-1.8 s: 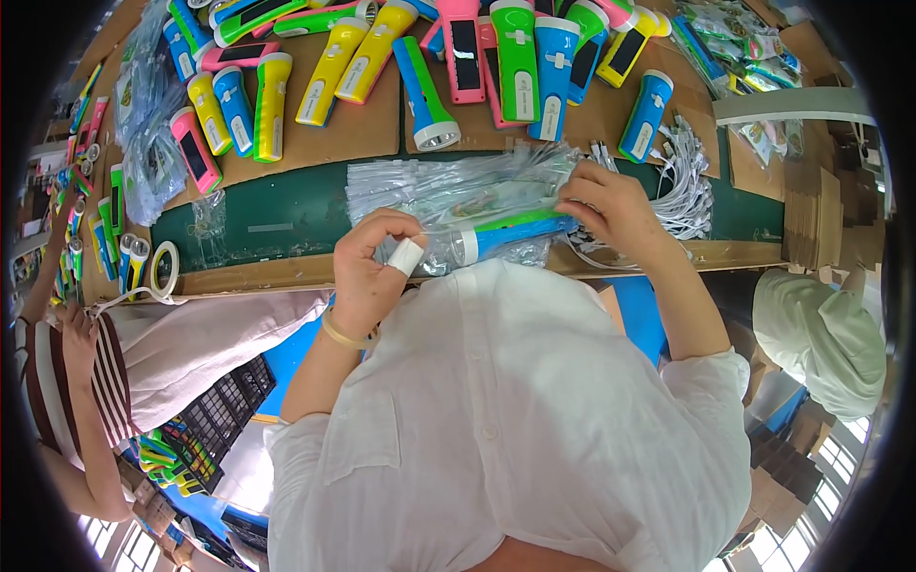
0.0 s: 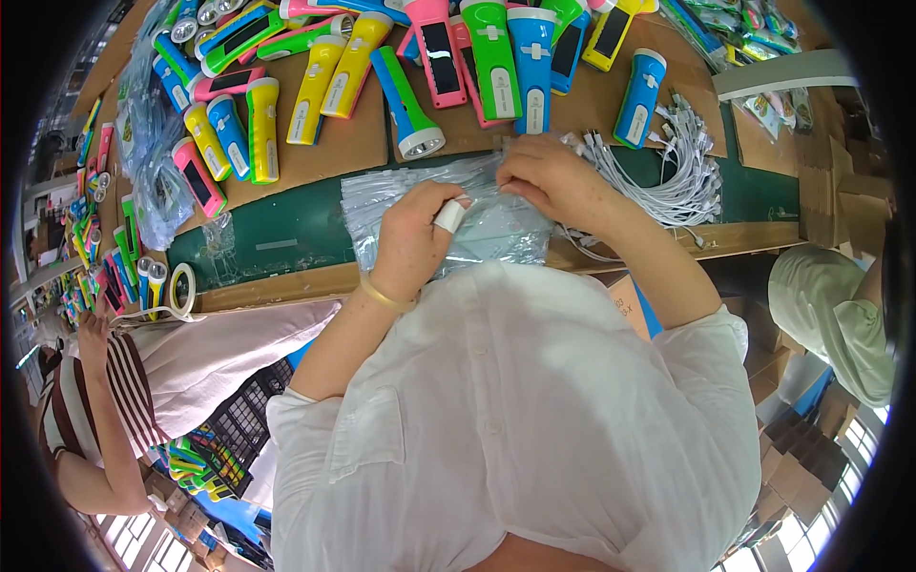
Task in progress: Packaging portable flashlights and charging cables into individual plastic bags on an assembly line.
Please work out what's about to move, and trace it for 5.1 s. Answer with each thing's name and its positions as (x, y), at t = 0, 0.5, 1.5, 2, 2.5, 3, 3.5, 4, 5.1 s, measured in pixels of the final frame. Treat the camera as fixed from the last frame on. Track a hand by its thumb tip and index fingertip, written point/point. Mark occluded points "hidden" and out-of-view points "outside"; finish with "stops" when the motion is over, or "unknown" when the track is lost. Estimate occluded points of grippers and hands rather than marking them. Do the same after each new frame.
blue and green flashlight: (640, 97) (640, 97) (638, 90) (513, 232) (523, 234) (521, 233) (521, 233) (516, 236) (505, 246)
clear plastic bag: (490, 204) (510, 190) (538, 205) (548, 192) (535, 209) (529, 206) (531, 206) (523, 206) (497, 215)
white charging cable: hidden hidden hidden hidden (645, 199) (748, 131) (821, 93) (580, 203) hidden
left hand: (458, 207)/(459, 192) (444, 221)/(441, 207) (468, 270)/(495, 266) (461, 262)/(467, 249) (467, 244)/(463, 230) (463, 243)/(460, 233) (463, 238)/(460, 230) (466, 242)/(460, 228) (420, 254)/(420, 224)
right hand: (508, 191)/(509, 182) (485, 212)/(473, 204) (614, 122)/(645, 81) (542, 246)/(517, 208) (644, 197)/(646, 195) (774, 170)/(759, 171) (843, 173)/(824, 143) (605, 202)/(618, 205) (539, 223)/(545, 210)

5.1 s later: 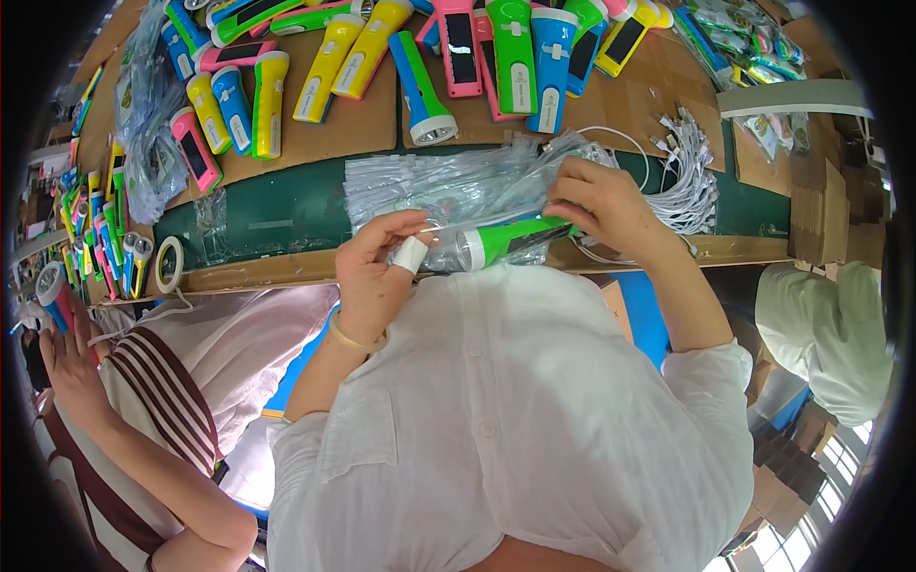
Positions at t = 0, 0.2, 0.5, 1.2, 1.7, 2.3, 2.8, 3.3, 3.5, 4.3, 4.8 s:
yellow and blue flashlight: (628, 39) (628, 39) (628, 39) (628, 39) (628, 39) (628, 39) (628, 39) (628, 39) (628, 39) (630, 39) (579, 167)
clear plastic bag: hidden hidden hidden (534, 172) (504, 194) (509, 194) (499, 212) (500, 224) (501, 225) (545, 206) (517, 224)
left hand: (423, 241)/(426, 210) (463, 229)/(460, 201) (487, 211)/(484, 190) (479, 184)/(484, 166) (477, 177)/(482, 169) (472, 202)/(473, 193) (463, 205)/(454, 193) (465, 211)/(461, 196) (468, 212)/(465, 195) (463, 268)/(502, 265) (478, 239)/(499, 231)
right hand: (543, 219)/(551, 205) (555, 225)/(563, 212) (566, 227)/(575, 212) (647, 60)/(644, 41) (528, 197)/(525, 179) (535, 196)/(548, 180) (494, 202)/(485, 184) (491, 212)/(481, 200) (493, 214)/(490, 204) (621, 34)/(647, 42) (552, 215)/(548, 158)

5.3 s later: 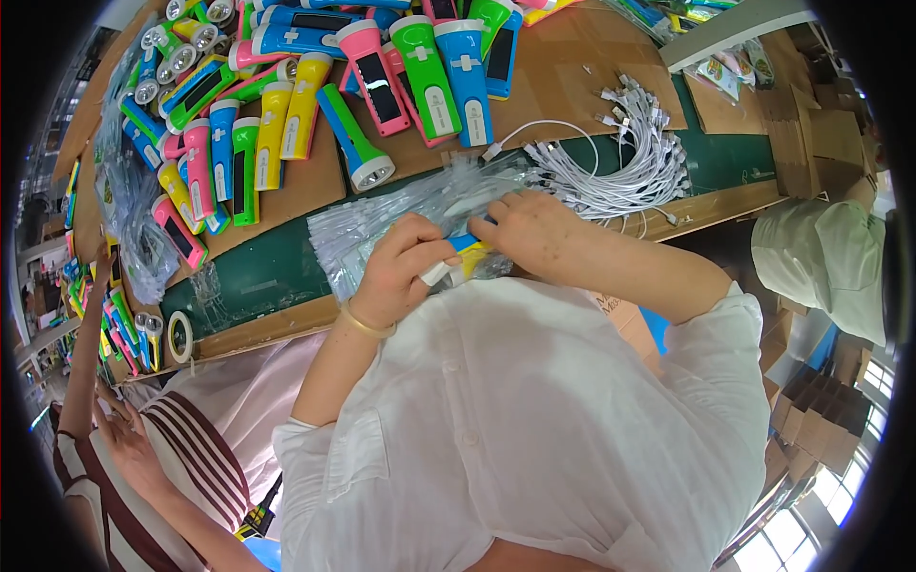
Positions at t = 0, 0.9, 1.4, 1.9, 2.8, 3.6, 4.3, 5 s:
yellow and blue flashlight: (472, 249) (472, 235) (460, 240) (438, 260) (424, 277) (440, 261) (445, 275) hidden
clear plastic bag: (479, 222) (474, 221) (469, 220) (454, 234) (455, 231) (445, 240) (454, 250) hidden
white charging cable: (565, 126) (588, 141) (514, 210) (445, 232) hidden hidden hidden hidden
left hand: (445, 268)/(446, 258) (424, 262)/(421, 254) (417, 256)/(408, 241) (413, 263)/(417, 248) (423, 264)/(421, 253) (395, 284)/(395, 277) (420, 227)/(421, 202) (415, 211)/(414, 192)
right hand: (503, 244)/(485, 229) (662, 133)/(662, 147) (553, 214)/(573, 207) (467, 244)/(483, 221) (433, 270)/(435, 246) (476, 243)/(474, 230) (513, 249)/(499, 246) outside

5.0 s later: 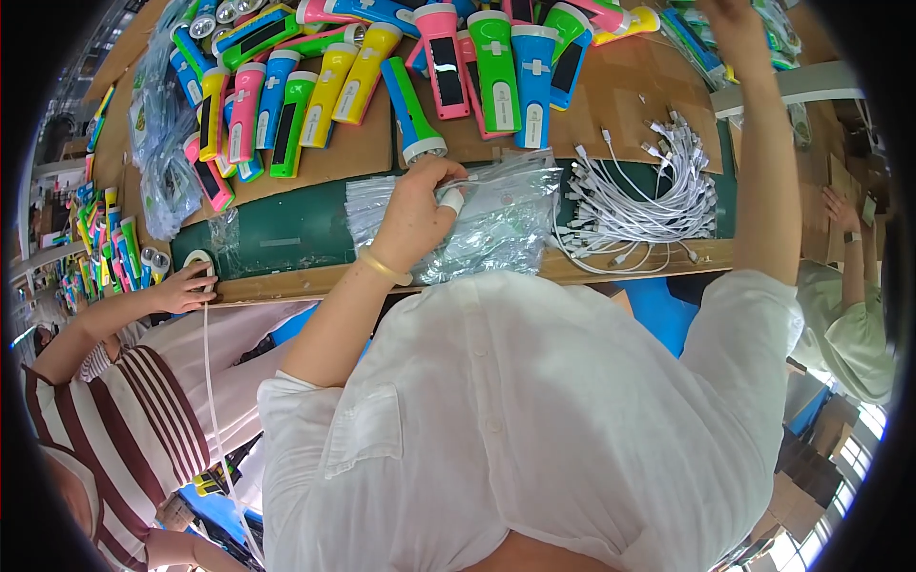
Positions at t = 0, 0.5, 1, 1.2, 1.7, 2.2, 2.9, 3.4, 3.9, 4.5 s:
blue and pink flashlight: (534, 84) (534, 84) (534, 84) (534, 84) (534, 84) (530, 66) (513, 237) (528, 219) (522, 223) (500, 227)
clear plastic bag: (504, 193) (489, 219) (488, 216) (491, 224) (504, 216) (522, 211) (519, 217) (527, 210) (521, 212) (503, 220)
white charging cable: hidden hidden hidden hidden hidden hidden hidden (632, 185) (636, 133) (521, 207)
left hand: (457, 196)/(460, 177) (457, 205)/(465, 189) (451, 213)/(448, 200) (453, 217)/(451, 202) (434, 238)/(450, 227) (463, 273)/(488, 269) (470, 251)/(473, 244) (467, 235)/(465, 222) (459, 230)/(460, 220) (445, 224)/(440, 213)
right hand: outside (485, 192)/(481, 184) (521, 193)/(512, 181) (490, 212)/(473, 200) (553, 191)/(548, 177) (522, 113)/(559, 55) (552, 237)/(526, 213) (648, 195)/(649, 189) (679, 169)/(672, 185) (530, 222)/(548, 211)

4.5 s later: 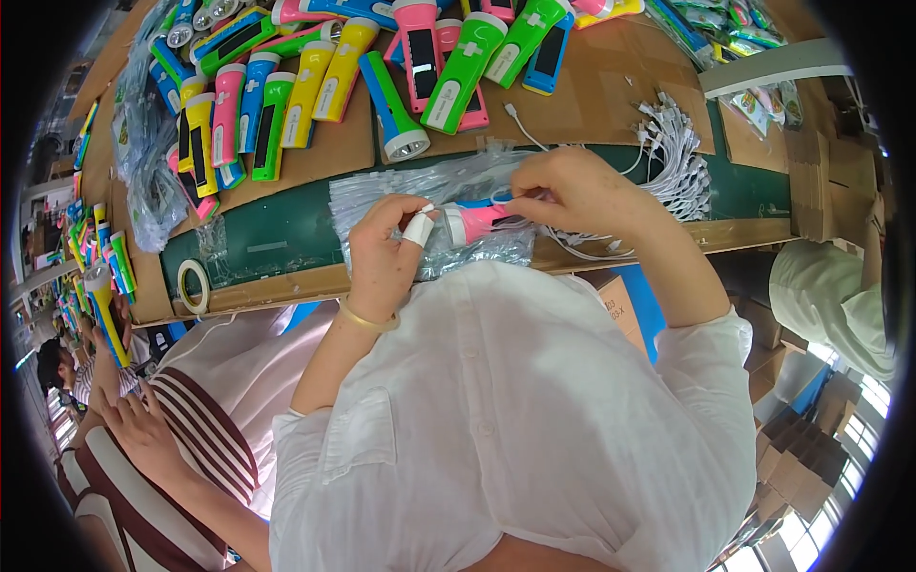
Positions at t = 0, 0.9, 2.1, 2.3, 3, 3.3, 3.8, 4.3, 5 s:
blue and pink flashlight: (487, 219) (480, 230) (693, 10) hidden hidden hidden hidden hidden hidden
blue and yellow flashlight: (548, 54) (548, 54) (548, 54) (548, 54) (548, 54) (548, 54) (548, 54) (547, 53) (523, 152)
green and yellow flashlight: (524, 40) (524, 40) (524, 40) (524, 40) (524, 40) (524, 40) (524, 40) (524, 40) (556, 57)
clear plastic bag: (490, 212) (486, 211) (693, 18) hidden hidden hidden hidden hidden hidden
clear plastic bag: hidden hidden (469, 212) (473, 210) (482, 217) (484, 228) (489, 226) (516, 226) (506, 241)
left hand: (430, 219)/(424, 207) (448, 211)/(433, 189) (414, 211)/(419, 197) (425, 207)/(422, 199) (437, 215)/(431, 194) (448, 218)/(441, 189) (455, 218)/(457, 197) (441, 283)/(470, 267) (470, 248)/(478, 240)
right hand: (518, 212)/(536, 200) (533, 209)/(538, 192) outside outside (506, 189)/(491, 172) (499, 207)/(464, 202) (495, 209)/(486, 202) (548, 74)/(567, 43) (522, 201)/(517, 140)

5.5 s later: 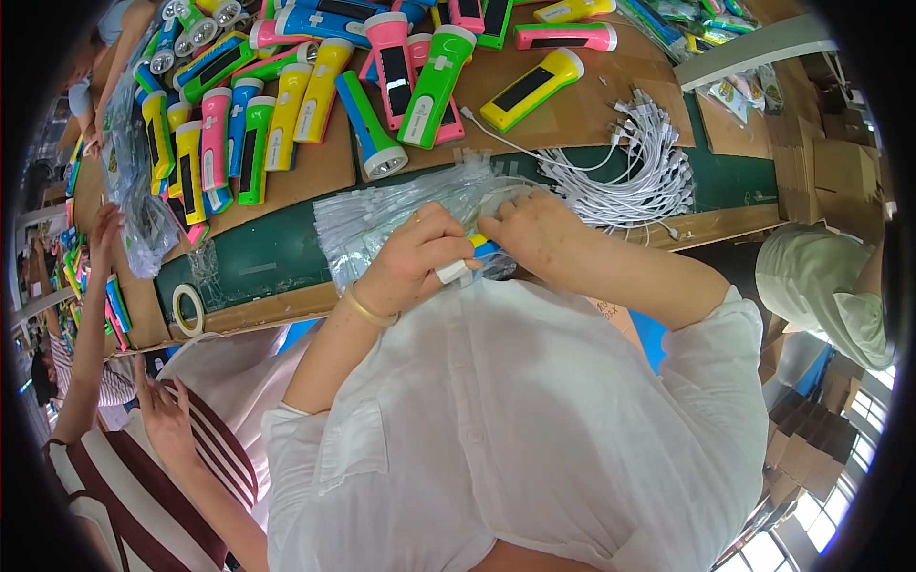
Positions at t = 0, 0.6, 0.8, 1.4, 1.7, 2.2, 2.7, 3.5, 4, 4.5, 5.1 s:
blue and yellow flashlight: (484, 246) (484, 224) (484, 221) (464, 236) (454, 251) (515, 164) hidden hidden hidden hidden hidden
green and yellow flashlight: (531, 90) (531, 90) (531, 90) (531, 90) (531, 90) (531, 90) (531, 90) (531, 90) (531, 90) (526, 87) (417, 222)
clear plastic bag: (494, 217) (487, 213) (489, 211) (473, 223) (466, 243) (511, 152) hidden hidden hidden hidden hidden
clear plastic bag: hidden hidden hidden hidden hidden hidden (452, 225) (429, 240) (438, 245) (465, 234) (447, 267)
white charging cable: (537, 154) (553, 123) (594, 99) (493, 213) hidden hidden hidden hidden hidden hidden hidden
left hand: (466, 265)/(463, 252) (444, 253)/(438, 242) (449, 249)/(438, 236) (414, 243)/(403, 234) (416, 239)/(416, 228) (384, 223)/(385, 211) (389, 227)/(392, 208) (368, 253)/(363, 243) (370, 262)/(378, 244) (420, 272)/(436, 263) (399, 265)/(398, 256)
right hand: (513, 243)/(496, 225) (573, 141)/(574, 143) (636, 133)/(635, 159) (510, 219)/(529, 211) (438, 236)/(437, 215) (578, 125)/(578, 120) (594, 43)/(591, 22) (425, 220)/(408, 213) (431, 224)/(420, 220) (510, 75)/(581, 49) (448, 239)/(442, 206)

